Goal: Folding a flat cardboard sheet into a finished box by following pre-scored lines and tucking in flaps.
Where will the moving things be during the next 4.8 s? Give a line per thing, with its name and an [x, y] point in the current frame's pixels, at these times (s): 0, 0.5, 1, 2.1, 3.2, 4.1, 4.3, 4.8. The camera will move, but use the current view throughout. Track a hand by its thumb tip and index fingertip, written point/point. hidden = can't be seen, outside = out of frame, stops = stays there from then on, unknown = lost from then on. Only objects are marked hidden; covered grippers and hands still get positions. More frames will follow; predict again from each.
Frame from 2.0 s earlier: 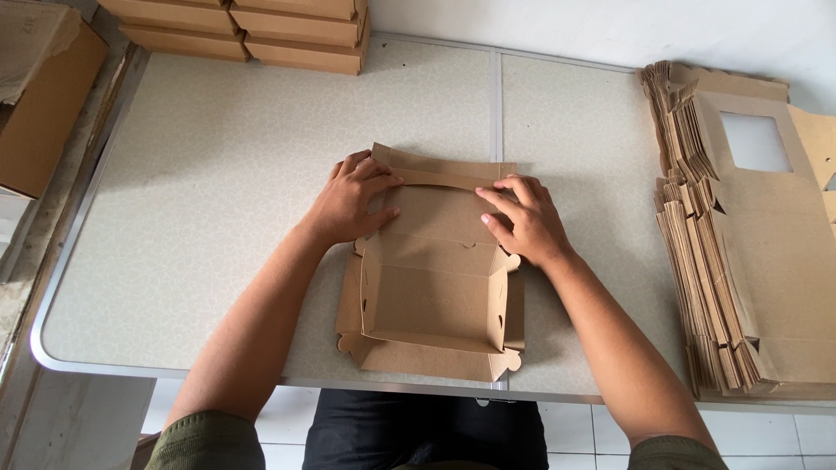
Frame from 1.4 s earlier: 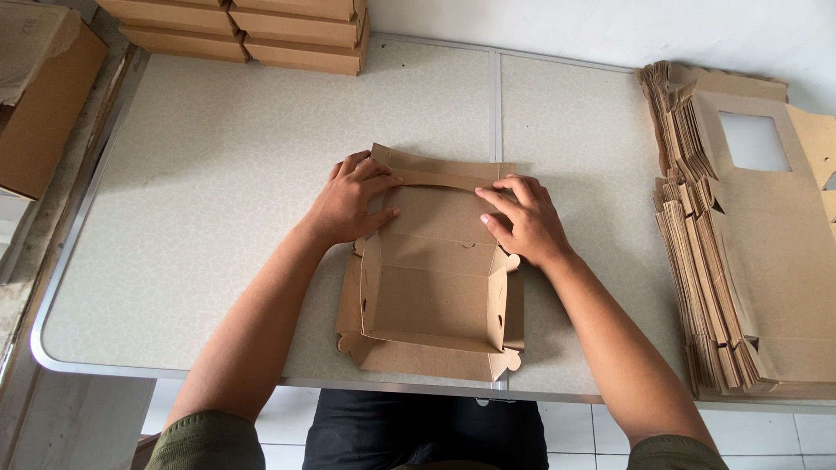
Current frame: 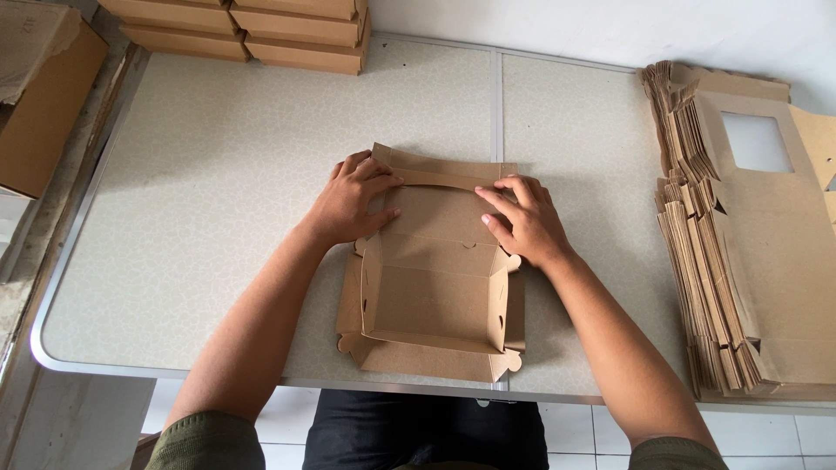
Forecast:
right hand: [487, 218]/[481, 194] [487, 218]/[482, 193] [487, 218]/[481, 194] [487, 218]/[481, 194] [487, 219]/[479, 196] [418, 173]/[426, 176] [419, 172]/[424, 175] [486, 202]/[489, 190]

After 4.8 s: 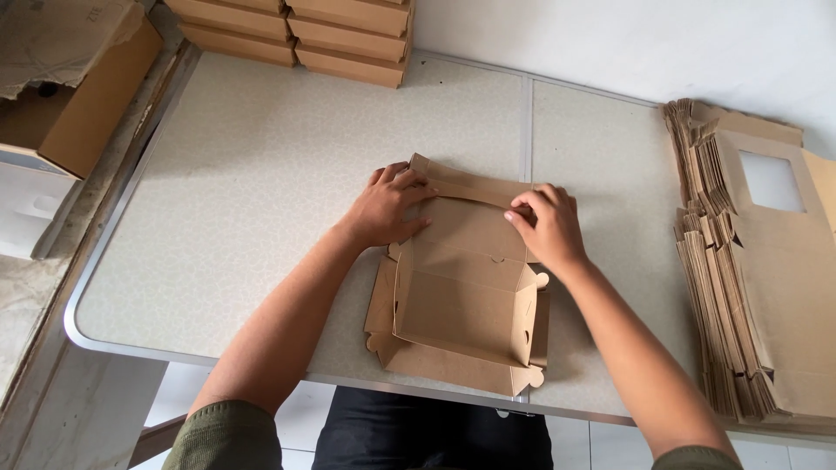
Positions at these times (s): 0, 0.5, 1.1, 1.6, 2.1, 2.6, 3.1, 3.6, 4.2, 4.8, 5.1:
left hand: [427, 221]/[431, 195] [427, 217]/[429, 186] [421, 213]/[428, 182] [421, 212]/[431, 177] [423, 212]/[433, 174] [423, 205]/[431, 178] [493, 223]/[497, 211] [536, 203]/[515, 200] [527, 200]/[522, 189] [511, 195]/[511, 195] [510, 193]/[510, 189]
right hand: [512, 217]/[516, 207] [534, 220]/[545, 202] [532, 222]/[538, 201] [535, 211]/[538, 198] [534, 210]/[535, 199] [536, 207]/[534, 199] [540, 204]/[540, 204] [533, 205]/[534, 197] [536, 201]/[533, 193] [537, 198]/[534, 191] [536, 197]/[538, 188]

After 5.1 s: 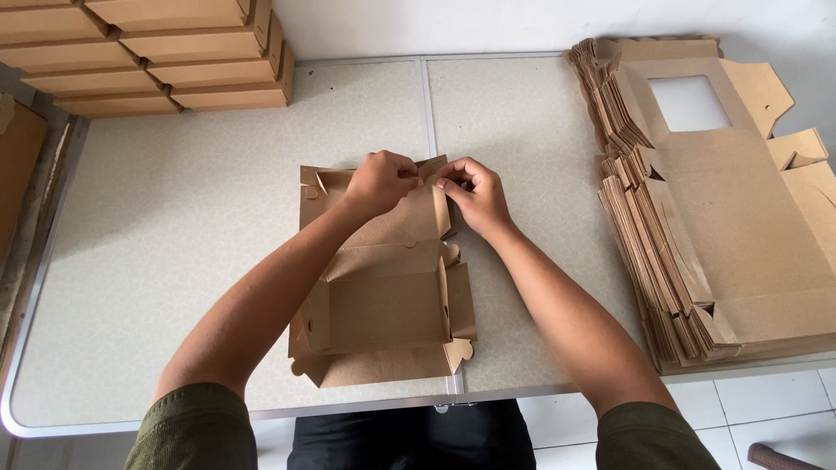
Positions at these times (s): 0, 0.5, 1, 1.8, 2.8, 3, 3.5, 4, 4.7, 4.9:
left hand: [416, 183]/[417, 179] [419, 186]/[419, 185] [421, 188]/[423, 188] [423, 191]/[423, 186] [428, 192]/[428, 183] [427, 191]/[427, 184] [428, 196]/[425, 189] [435, 199]/[425, 196] [431, 206]/[431, 208] [431, 205]/[426, 210]

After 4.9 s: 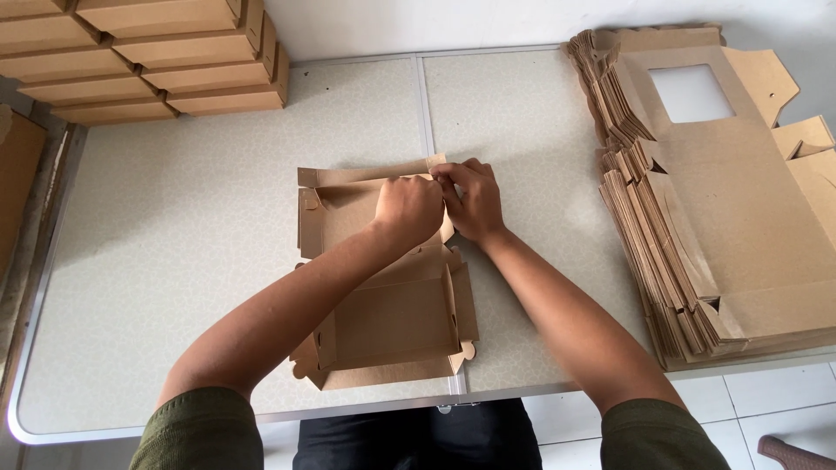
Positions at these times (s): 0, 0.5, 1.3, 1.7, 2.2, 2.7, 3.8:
left hand: [429, 205]/[425, 210] [439, 201]/[426, 199] [419, 188]/[417, 186] [421, 190]/[418, 184] [425, 193]/[422, 180] [423, 191]/[420, 188] [365, 179]/[369, 172]

